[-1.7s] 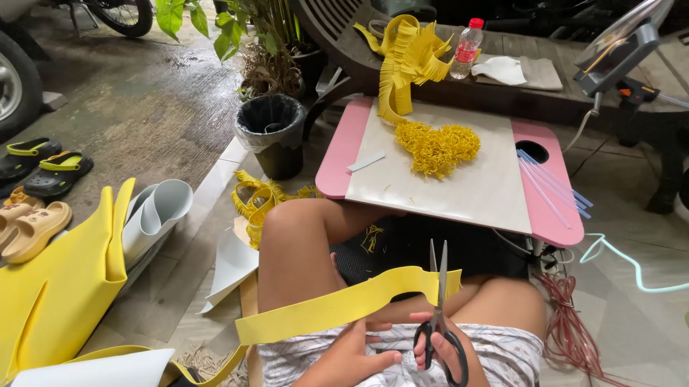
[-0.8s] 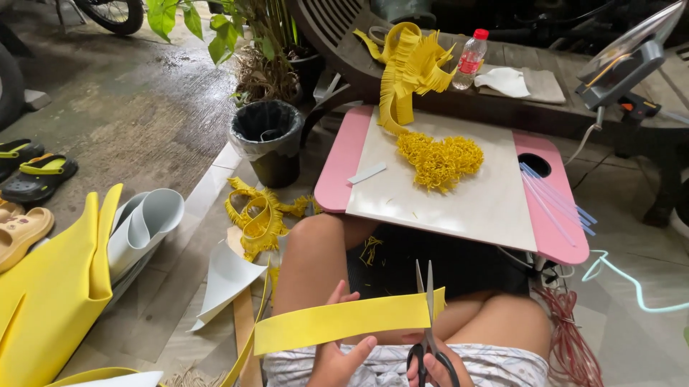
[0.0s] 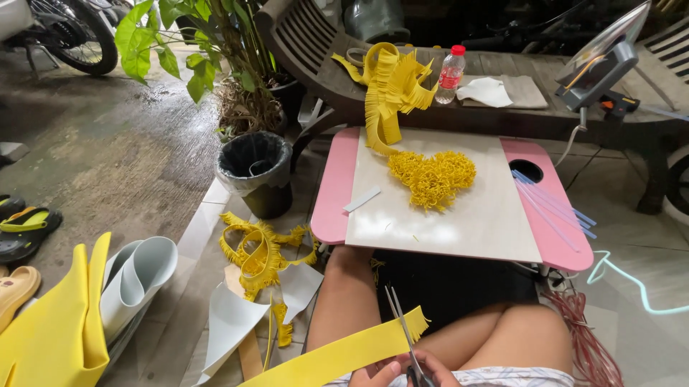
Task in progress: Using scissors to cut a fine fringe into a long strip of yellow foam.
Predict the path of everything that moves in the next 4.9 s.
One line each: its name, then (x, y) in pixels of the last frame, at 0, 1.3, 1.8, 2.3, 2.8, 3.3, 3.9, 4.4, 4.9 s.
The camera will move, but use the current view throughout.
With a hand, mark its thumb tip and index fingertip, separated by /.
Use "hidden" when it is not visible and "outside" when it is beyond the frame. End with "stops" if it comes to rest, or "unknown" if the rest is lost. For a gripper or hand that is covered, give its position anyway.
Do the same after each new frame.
black-handled scissors: (412, 355) (425, 369) outside outside outside (448, 380) (454, 332) (465, 303) (443, 315)
long yellow foam strip: (328, 358) (320, 363) (312, 384) outside (321, 363) (328, 345) (343, 313) (349, 284) (341, 281)
left hand: (395, 370)/(401, 356) (392, 356)/(396, 353) (388, 377)/(394, 373) outside/(394, 381) outside/(396, 373) outside/(435, 369) (411, 288)/(411, 281) (430, 335)/(416, 292) (413, 307)/(412, 272)
right hand: (413, 378)/(405, 354) outside/(405, 364) outside outside outside/(419, 386) outside/(429, 379) (448, 361)/(432, 332) (454, 323)/(443, 301) (436, 339)/(426, 316)

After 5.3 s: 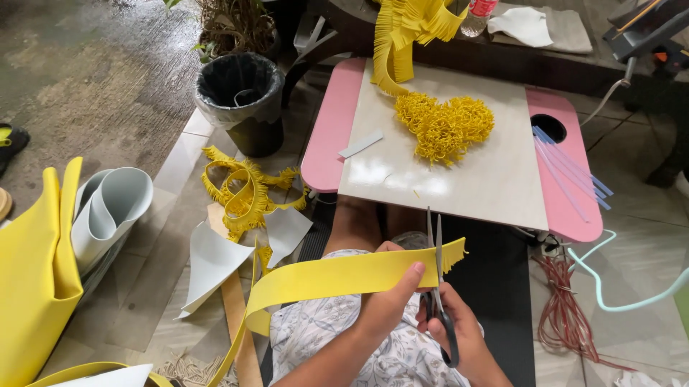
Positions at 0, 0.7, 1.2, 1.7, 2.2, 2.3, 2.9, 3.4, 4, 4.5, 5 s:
long yellow foam strip: (325, 276) (331, 279) (328, 289) (325, 294) (322, 292) (321, 291) (320, 293) (321, 294) (320, 297) (320, 292) (319, 283)
left hand: (419, 267)/(409, 263) (423, 270)/(418, 266) (413, 261)/(410, 258) (412, 262)/(408, 257) (409, 260)/(406, 259) stops
right hand: (432, 317)/(417, 291) (421, 309)/(417, 276) (432, 329)/(410, 299) (429, 330)/(410, 295) (411, 321)/(411, 304) (411, 320)/(412, 305) (412, 324)/(407, 305) (414, 327)/(409, 301) (413, 328)/(409, 300) (421, 330)/(408, 303) (412, 324)/(411, 305)

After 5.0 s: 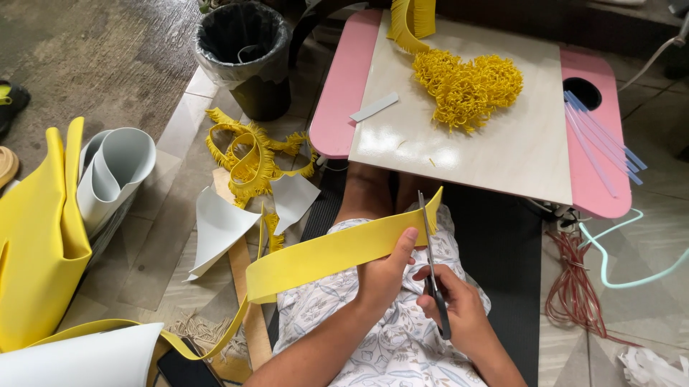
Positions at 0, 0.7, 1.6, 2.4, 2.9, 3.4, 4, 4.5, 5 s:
black-handled scissors: (432, 270) (431, 272) (443, 191) (439, 179) (438, 182) (430, 193) stops
long yellow foam strip: (320, 257) (323, 261) (349, 163) (341, 161) (340, 172) (336, 175) (333, 177) (333, 179) (330, 171)
left hand: (412, 235)/(412, 235) (416, 237)/(416, 236) (437, 143)/(427, 158) (430, 154)/(421, 159) (435, 163)/(426, 171) (419, 160)/(412, 159) (416, 159)/(409, 156) (417, 160)/(411, 158) (408, 160)/(403, 152)
right hand: (416, 301)/(416, 281) (420, 307)/(414, 278) (424, 215)/(426, 208) (428, 202)/(418, 188) (427, 203)/(418, 194) (416, 221)/(413, 205) (418, 225)/(414, 205) (414, 224)/(416, 210) (411, 220)/(416, 208)

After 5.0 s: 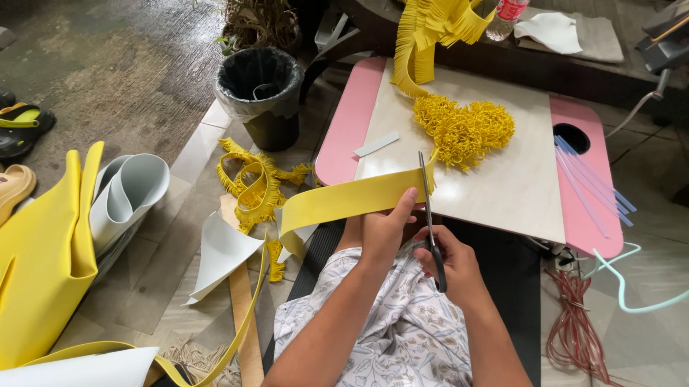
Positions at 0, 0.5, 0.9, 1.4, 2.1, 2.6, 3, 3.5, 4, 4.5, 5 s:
right hand: (412, 251)/(417, 240) (411, 251)/(419, 241) (408, 257)/(419, 235) (411, 264)/(418, 238) (407, 258)/(419, 239) (406, 262)/(417, 237) (401, 261)/(418, 236) (410, 253)/(420, 242) (410, 252)/(420, 242) (407, 253)/(421, 239) (406, 257)/(420, 237)

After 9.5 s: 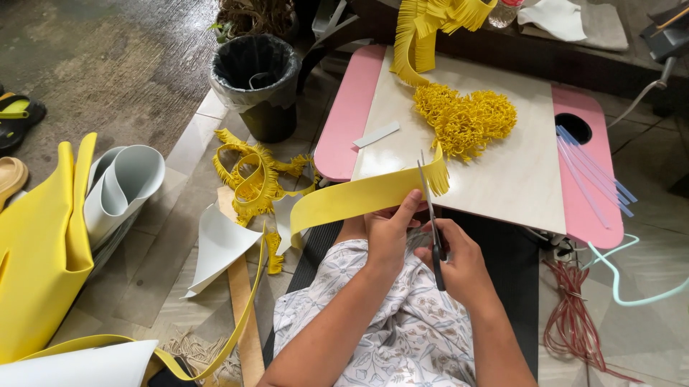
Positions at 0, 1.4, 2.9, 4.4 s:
black-handled scissors: (433, 220) (433, 220) (433, 220) (407, 235)
long yellow foam strip: (341, 200) (341, 199) (343, 202) (320, 237)
left hand: (417, 194)/(412, 191) (415, 193)/(412, 191) (411, 193)/(403, 187) (394, 207)/(393, 206)
right hand: (411, 249)/(424, 231) (414, 246)/(424, 234) (416, 243)/(425, 234) (392, 244)/(396, 234)

